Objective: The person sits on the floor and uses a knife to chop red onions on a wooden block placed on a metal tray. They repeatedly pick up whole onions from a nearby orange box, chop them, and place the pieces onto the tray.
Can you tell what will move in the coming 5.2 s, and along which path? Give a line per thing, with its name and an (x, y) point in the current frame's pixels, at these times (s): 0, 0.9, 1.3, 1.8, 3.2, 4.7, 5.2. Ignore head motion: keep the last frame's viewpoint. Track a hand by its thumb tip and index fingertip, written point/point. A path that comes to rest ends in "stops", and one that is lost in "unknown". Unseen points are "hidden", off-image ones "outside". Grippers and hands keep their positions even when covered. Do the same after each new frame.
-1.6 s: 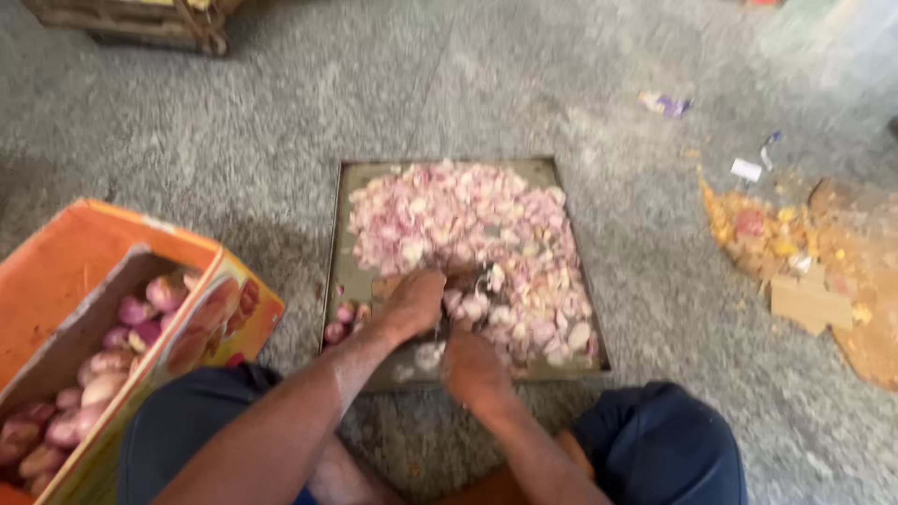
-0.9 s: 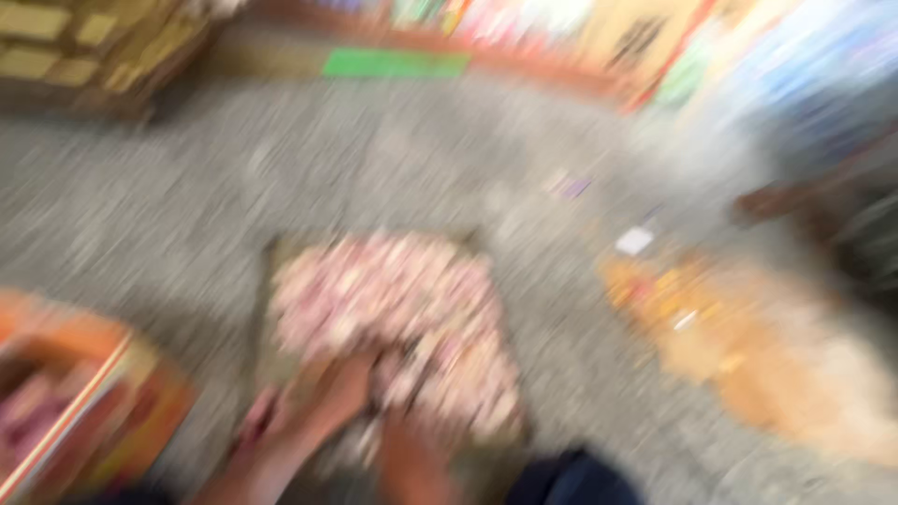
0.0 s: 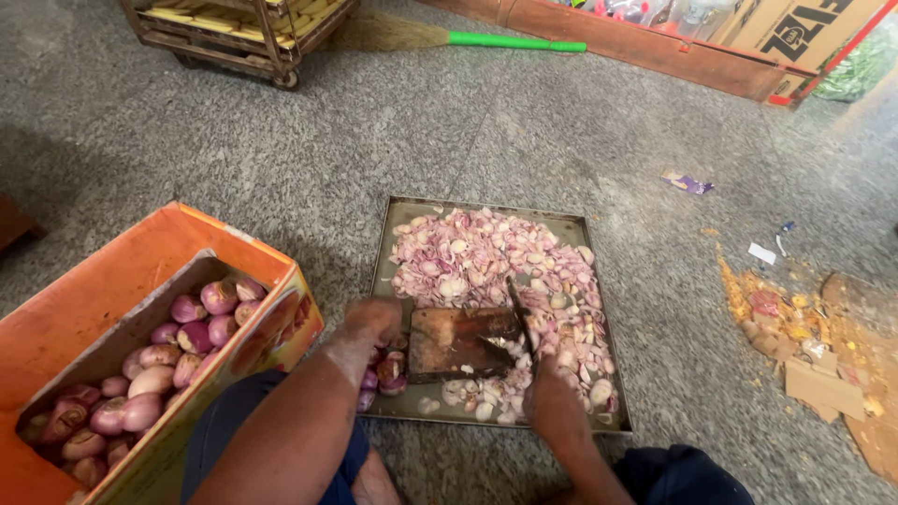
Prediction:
dark-bladed knife: (526, 331) (472, 347) (472, 358) (484, 357) (465, 356) (462, 345) (477, 348)
peeled red onion: (384, 341) (455, 327) (458, 345) (468, 345) (466, 342) (463, 334) (472, 333)
left hand: (391, 329)/(388, 320) (455, 334)/(452, 324) (452, 336)/(456, 330) (458, 336)/(461, 337) (464, 337)/(459, 335) (461, 332)/(453, 335) (459, 340)/(460, 340)
right hand: (530, 396)/(544, 365) (477, 400)/(491, 383) (492, 419)/(493, 388) (496, 410)/(505, 376) (475, 385)/(482, 360) (473, 393)/(486, 354) (490, 390)/(495, 366)

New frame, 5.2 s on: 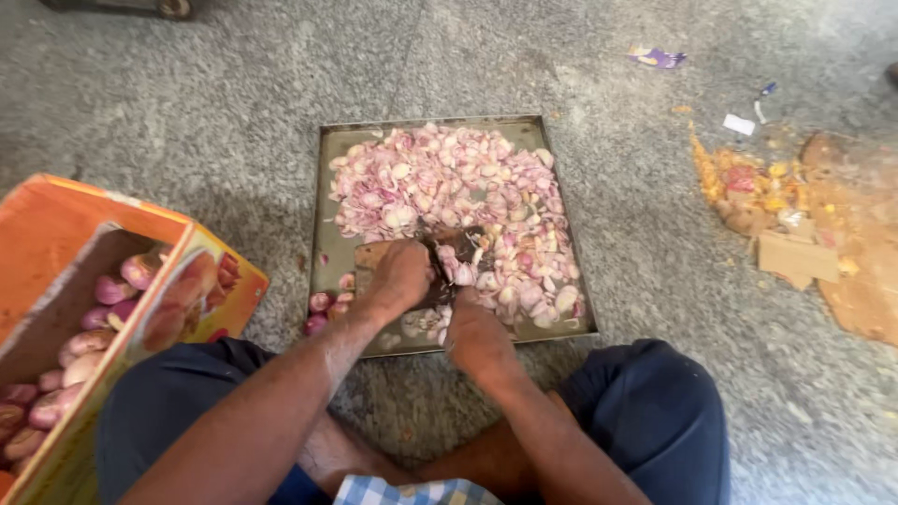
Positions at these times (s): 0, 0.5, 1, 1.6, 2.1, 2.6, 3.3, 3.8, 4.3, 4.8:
dark-bladed knife: (443, 278) (440, 279) (428, 275) (460, 277) (441, 275) (427, 281) (423, 282) (418, 280) (415, 273) (417, 283)
peeled red onion: hidden hidden hidden (342, 313) (341, 300) (410, 276) (416, 276) stops
left hand: (423, 272)/(425, 272) (422, 266)/(427, 260) (417, 271)/(419, 263) (364, 282)/(364, 279) (356, 288)/(353, 277) (409, 276)/(403, 282) (414, 268)/(415, 270) (408, 268)/(410, 268) (403, 268)/(408, 264) (413, 266)/(411, 263)
right hand: (462, 319)/(465, 294) (454, 329)/(459, 301) (452, 334)/(460, 296) (477, 316)/(475, 296) (457, 326)/(464, 300) (446, 334)/(452, 308) (434, 322)/(434, 308) (432, 327)/(438, 302) (431, 322)/(434, 304) (428, 326)/(435, 294)

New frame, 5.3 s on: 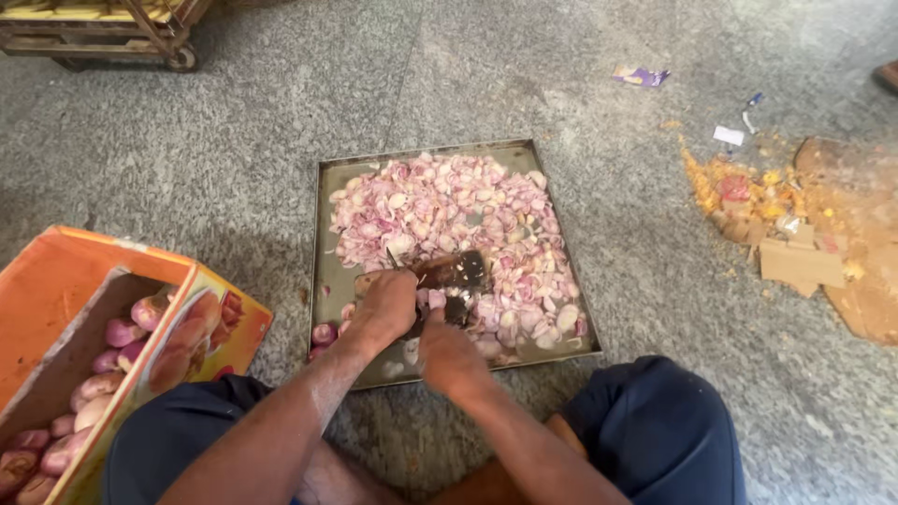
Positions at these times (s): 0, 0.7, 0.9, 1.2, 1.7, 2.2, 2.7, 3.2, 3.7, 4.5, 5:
dark-bladed knife: (417, 297) (433, 313) (426, 304) (423, 305) (420, 306) (475, 273) (438, 310) (431, 307) (433, 310) (425, 307) (424, 302)
peeled red onion: hidden hidden hidden hidden hidden (355, 334) (340, 310) (415, 299) (421, 300) (427, 301) (430, 299)
left hand: (406, 294)/(409, 291) (412, 291)/(415, 290) (410, 293)/(414, 289) (408, 299)/(413, 291) (414, 300)/(414, 296) (357, 317)/(356, 311) (364, 312)/(357, 299) (407, 301)/(415, 304) (413, 293)/(415, 291) (409, 300)/(416, 293) (416, 301)/(418, 298)
right hand: (435, 348)/(444, 310) (453, 353)/(456, 330) (448, 345)/(453, 323) (442, 354)/(447, 327) (431, 362)/(443, 332) (493, 325)/(496, 315) (460, 362)/(467, 335) (455, 361)/(460, 337) (457, 351)/(458, 327) (444, 349)/(449, 318) (437, 347)/(443, 325)

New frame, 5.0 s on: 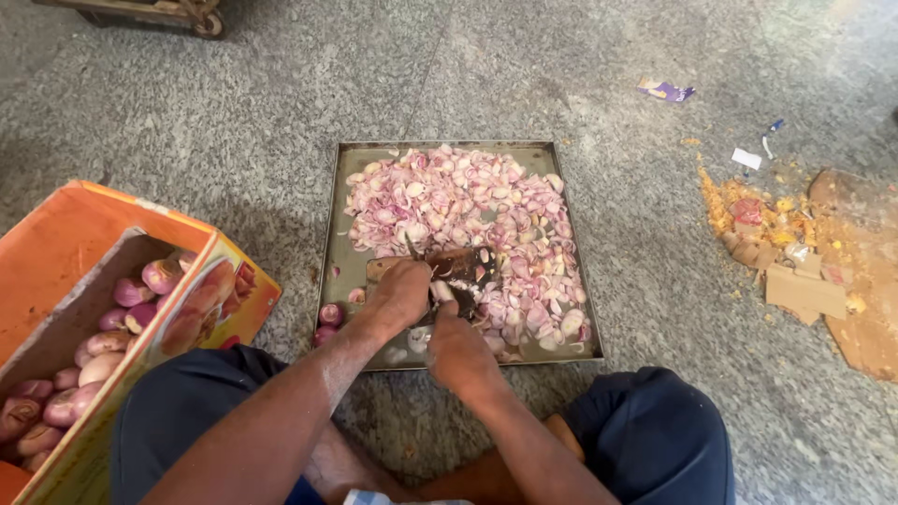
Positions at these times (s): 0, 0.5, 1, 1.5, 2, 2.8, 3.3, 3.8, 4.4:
dark-bladed knife: (428, 290) (423, 292) (431, 297) (431, 296) (450, 294) (443, 293) (443, 300) (429, 293) (425, 289)
peeled red onion: hidden hidden hidden hidden (355, 328) (422, 283) (430, 293) (427, 291) (428, 282)
left hand: (420, 289)/(422, 287) (416, 286)/(421, 282) (421, 280)/(426, 279) (420, 290)/(424, 283) (370, 300)/(371, 296) (425, 281)/(419, 281) (420, 278)/(425, 275) (419, 277)/(426, 273) (424, 294)/(420, 288)
right hand: (437, 335)/(444, 315) (440, 336)/(449, 311) (449, 335)/(456, 308) (444, 345)/(456, 311) (472, 343)/(477, 316) (450, 346)/(466, 314) (462, 355)/(466, 326) (447, 339)/(456, 301) (435, 341)/(447, 315)

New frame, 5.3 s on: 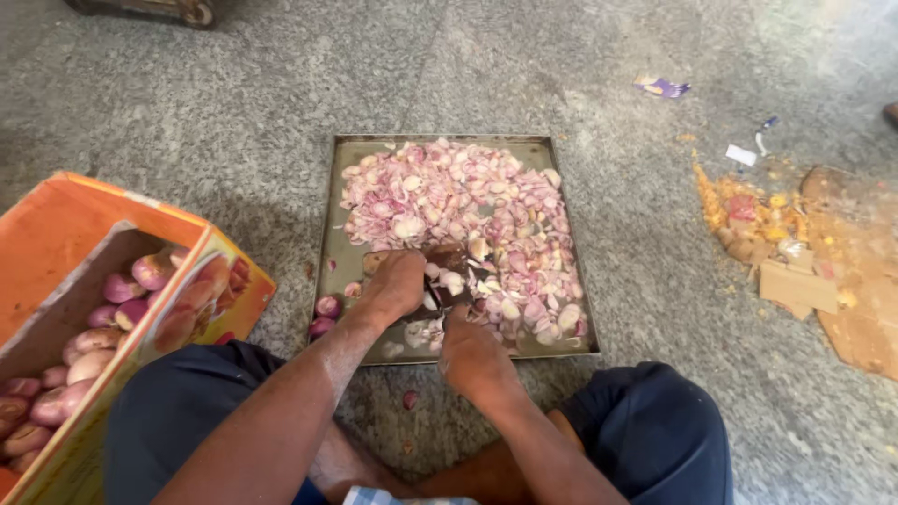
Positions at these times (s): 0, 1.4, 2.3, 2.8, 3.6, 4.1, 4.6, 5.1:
dark-bladed knife: (435, 297) (425, 295) (499, 272) (440, 282) (435, 285) (429, 291) (440, 295) (434, 297)
peeled red onion: hidden hidden (344, 296) (411, 279) (430, 294) (434, 295) (438, 285) (440, 288)
left hand: (412, 280)/(418, 273) (414, 285)/(421, 276) (350, 282)/(349, 271) (409, 270)/(404, 268) (424, 281)/(427, 286) (419, 283)/(423, 286) (423, 275)/(427, 273) (422, 276)/(427, 274)
right hand: (456, 346)/(464, 312) (443, 335)/(447, 310) (507, 324)/(516, 307) (456, 336)/(465, 308) (449, 328)/(455, 311) (445, 331)/(454, 300) (463, 341)/(470, 307) (447, 343)/(458, 308)

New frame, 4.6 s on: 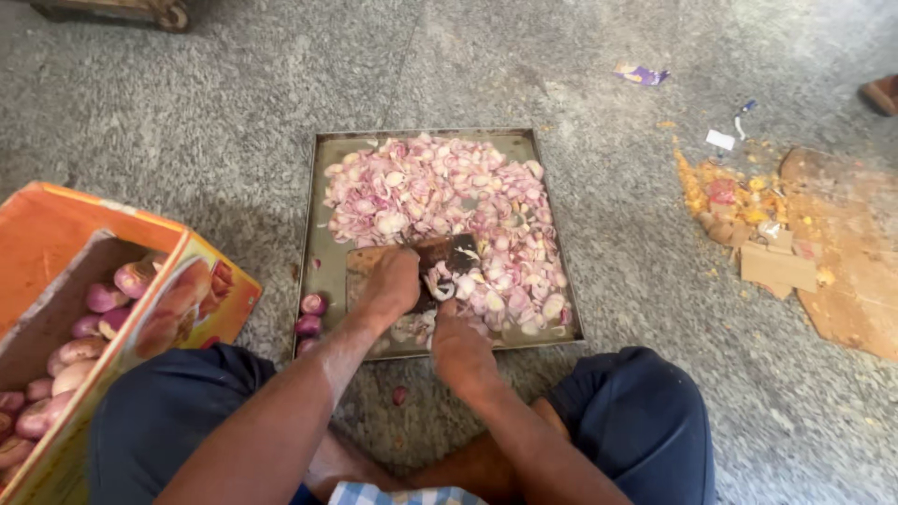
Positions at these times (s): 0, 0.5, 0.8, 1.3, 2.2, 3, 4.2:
dark-bladed knife: (427, 292) (421, 295) (418, 293) (419, 282) (431, 291) (433, 288) (412, 280)
peeled red onion: (313, 304) (313, 304) (313, 304) (313, 304) hidden (417, 282) (419, 279)
left hand: (410, 272)/(413, 270) (408, 274)/(413, 272) (406, 275)/(411, 272) (412, 276)/(414, 272) (333, 275)/(333, 275) (410, 271)/(413, 271) (405, 271)/(410, 266)
right hand: (452, 337)/(458, 303) (435, 340)/(446, 304) (429, 339)/(438, 314) (437, 324)/(445, 299) (456, 342)/(453, 317) (460, 336)/(458, 310) (431, 316)/(439, 281)

